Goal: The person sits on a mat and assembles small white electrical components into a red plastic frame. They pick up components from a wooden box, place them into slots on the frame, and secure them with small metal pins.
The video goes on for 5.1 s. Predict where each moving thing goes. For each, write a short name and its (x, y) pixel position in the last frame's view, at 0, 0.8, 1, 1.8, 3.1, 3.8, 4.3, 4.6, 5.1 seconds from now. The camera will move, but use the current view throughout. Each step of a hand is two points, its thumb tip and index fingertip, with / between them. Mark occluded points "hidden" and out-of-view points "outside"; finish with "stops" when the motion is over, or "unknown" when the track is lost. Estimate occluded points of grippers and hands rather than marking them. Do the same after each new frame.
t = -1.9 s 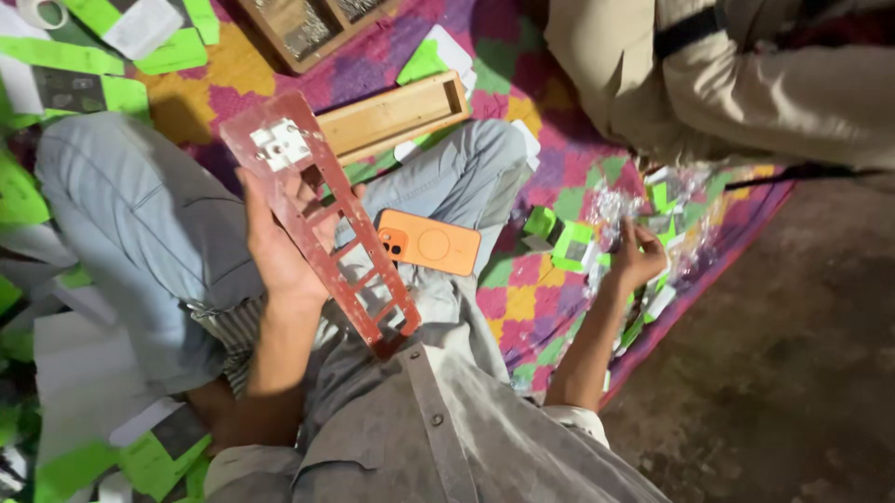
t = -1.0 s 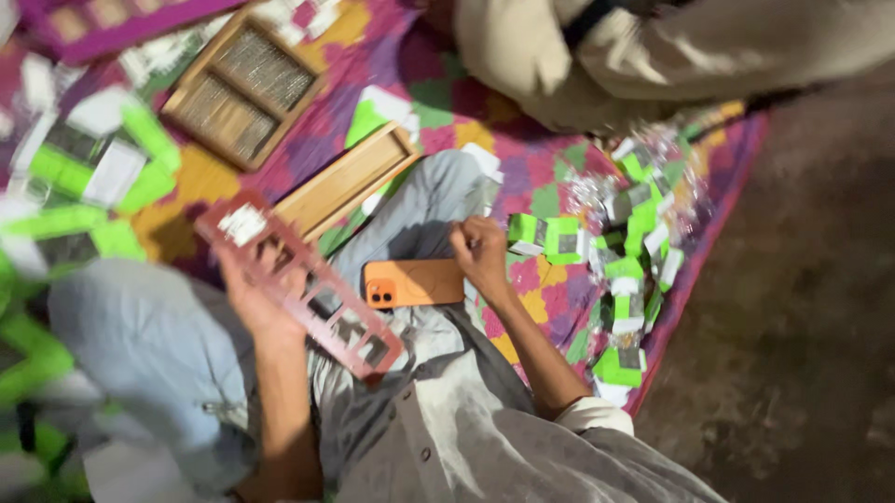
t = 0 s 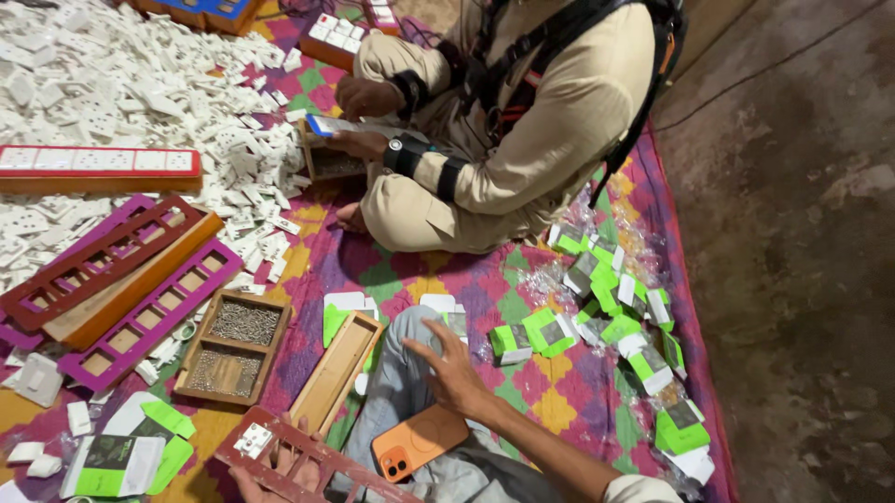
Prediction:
red plastic switchboard frame: (319, 468) (332, 433) (338, 411) (381, 364) (394, 350) (387, 341) stops
small white switch module: hidden hidden hidden hidden (351, 274) (364, 372) (370, 367) stops
left hand: (223, 464)/(256, 428) (251, 436)/(282, 387) (266, 422)/(270, 383) (342, 383)/(317, 377) (333, 381)/(355, 385) (364, 369)/(348, 369) (374, 371)/(352, 366) (374, 366)/(348, 363) (378, 364)/(352, 362)
right hand: (437, 371)/(416, 348) (349, 432)/(332, 405) (359, 444)/(337, 407) (409, 346)/(390, 325) (352, 285)/(354, 279) (366, 371)/(377, 350) (349, 335)/(348, 328) (278, 277)/(264, 271) (276, 278)/(268, 273)

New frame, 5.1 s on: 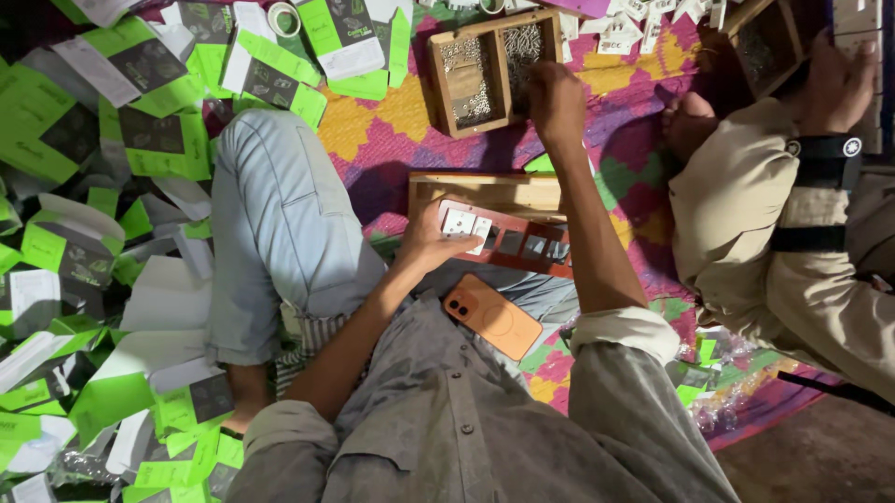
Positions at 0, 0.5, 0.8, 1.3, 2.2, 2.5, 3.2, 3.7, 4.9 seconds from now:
red plastic switchboard frame: (515, 240) (525, 243) (523, 242) (524, 237) (571, 258) (597, 231) (402, 70) (418, 80) (476, 108)
small white switch module: (480, 233) (485, 233) (485, 231) (493, 229) (505, 236) (509, 222) (412, 146) (425, 147) (462, 189)
left hand: (481, 240)/(468, 208) (481, 241)/(473, 213) (483, 239)/(473, 209) (491, 235)/(481, 208) (500, 271)/(509, 214) (516, 257)/(505, 197) (374, 145)/(418, 126) (387, 143)/(433, 130) (426, 177)/(457, 176)
right hand: (525, 72)/(527, 58) (508, 226)/(522, 213) (498, 225)/(512, 210) (492, 217)/(515, 196) (533, 209)/(530, 205) (550, 198)/(558, 180) (493, 99)/(488, 94) (489, 100)/(490, 99) (482, 204)/(487, 191)

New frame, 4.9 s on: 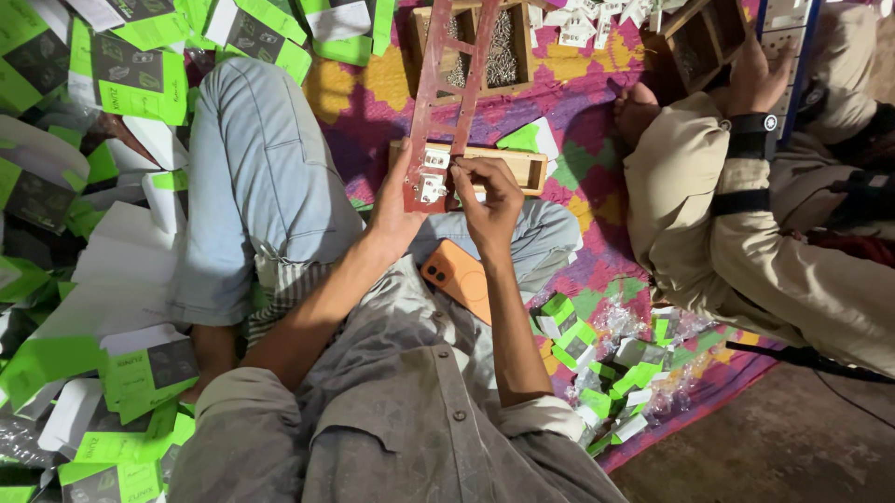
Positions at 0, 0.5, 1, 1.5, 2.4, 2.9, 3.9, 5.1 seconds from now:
red plastic switchboard frame: (450, 81) (449, 83) (449, 86) (454, 93) (450, 91) (448, 90) (449, 92) (443, 109)
small white switch module: (436, 159) (435, 160) (436, 162) (439, 167) (438, 160) (437, 158) (439, 159) (446, 190)
left hand: (402, 146)/(431, 148) (403, 146)/(433, 148) (400, 148)/(432, 151) (404, 153)/(437, 154) (400, 145)/(436, 150) (398, 145)/(433, 146) (400, 147)/(435, 148) (453, 194)/(436, 161)
right hand: (455, 173)/(460, 161) (454, 171)/(459, 160) (456, 172)/(459, 162) (454, 174)/(461, 168) (440, 212)/(460, 168) (445, 209)/(468, 169) (444, 208)/(467, 181) (512, 100)/(507, 92)

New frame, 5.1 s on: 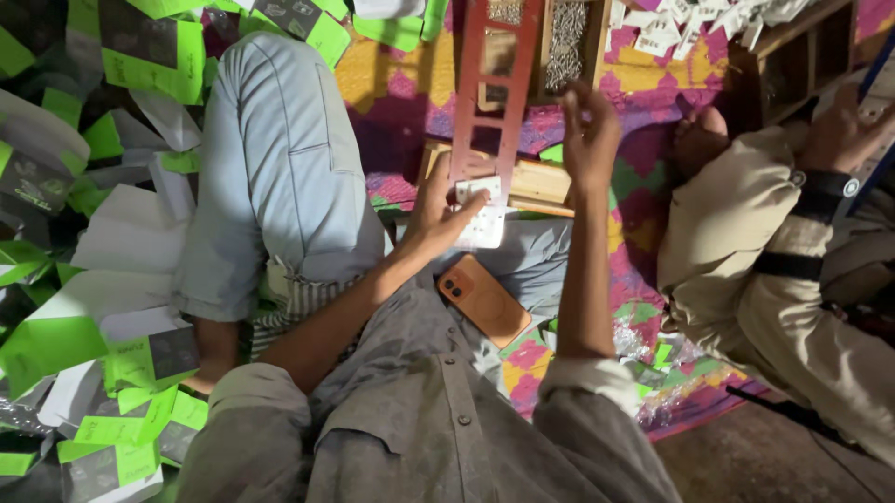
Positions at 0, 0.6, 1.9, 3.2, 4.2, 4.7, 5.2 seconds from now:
red plastic switchboard frame: (492, 98) (505, 111) (509, 106) (539, 113) (533, 108) (532, 113) (523, 115)
left hand: (486, 195)/(473, 156) (484, 210)/(473, 166) (487, 204)/(479, 156) (492, 213)/(490, 168) (493, 203)/(485, 167) stops
right hand: (569, 94)/(565, 82) (559, 65)/(557, 61) (525, 193)/(530, 192) (502, 206)/(513, 185) (507, 197)/(507, 184) (502, 198)/(509, 186) (492, 203)/(500, 190)

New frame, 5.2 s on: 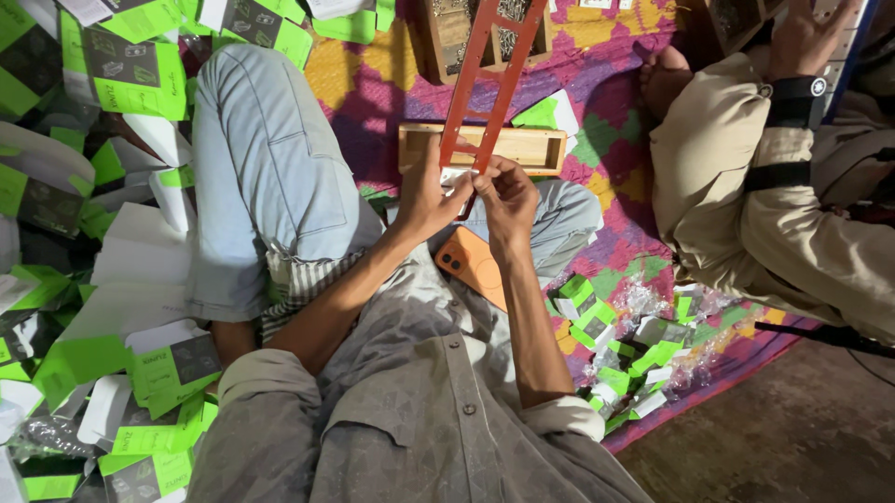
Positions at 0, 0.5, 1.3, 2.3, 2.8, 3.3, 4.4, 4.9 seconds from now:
red plastic switchboard frame: (485, 84) (485, 79) (483, 68) (455, 88) (451, 100) stops
left hand: (469, 174)/(457, 141) (470, 173)/(456, 138) (471, 173)/(451, 142) (457, 165)/(437, 126) (458, 170)/(440, 140) stops
right hand: (475, 174)/(480, 162) (478, 168)/(473, 158) (471, 172)/(467, 163) (513, 136)/(515, 129) (529, 26)/(529, 15) (529, 33)/(533, 9) (520, 13)/(529, 10) (512, 25)/(523, 20)

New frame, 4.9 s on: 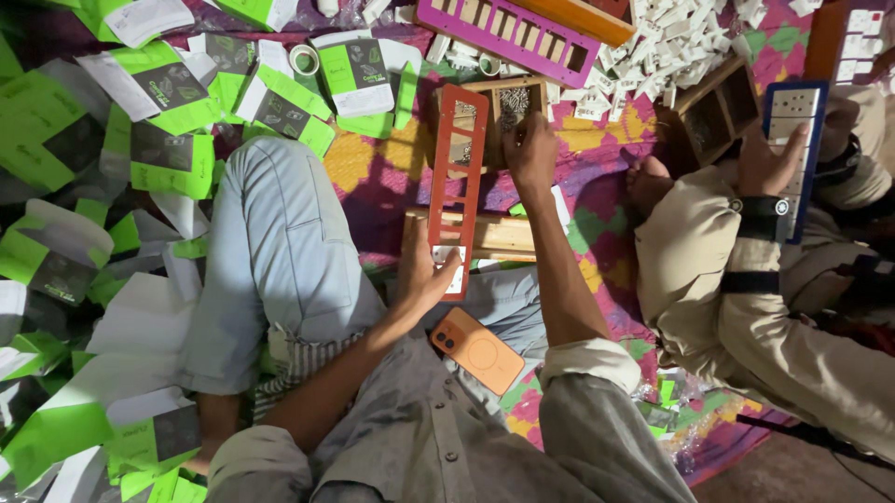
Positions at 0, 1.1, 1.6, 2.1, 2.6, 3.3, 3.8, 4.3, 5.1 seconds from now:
red plastic switchboard frame: (456, 190) (474, 171) (480, 177) (497, 183) (487, 186) (418, 292) (372, 201) (422, 228) (447, 275)
small white switch module: (447, 254) (454, 253) (453, 256) (456, 263) (474, 266) (493, 334) (364, 150) (424, 181) (464, 230)
left hand: (456, 250)/(441, 221) (462, 250)/(451, 221) (464, 253)/(454, 225) (471, 262)/(463, 235) (482, 278)/(446, 212) (461, 361)/(503, 313) (338, 175)/(386, 156) (390, 187)/(442, 180) (440, 236)/(467, 230)
right hand: (513, 126)/(523, 123) (479, 261)/(482, 256) (472, 260)/(475, 255) (470, 260)/(484, 255) (492, 269)/(484, 268) (520, 300)/(511, 303) (475, 154)/(473, 149) (476, 146)/(473, 144) (490, 259)/(497, 251)

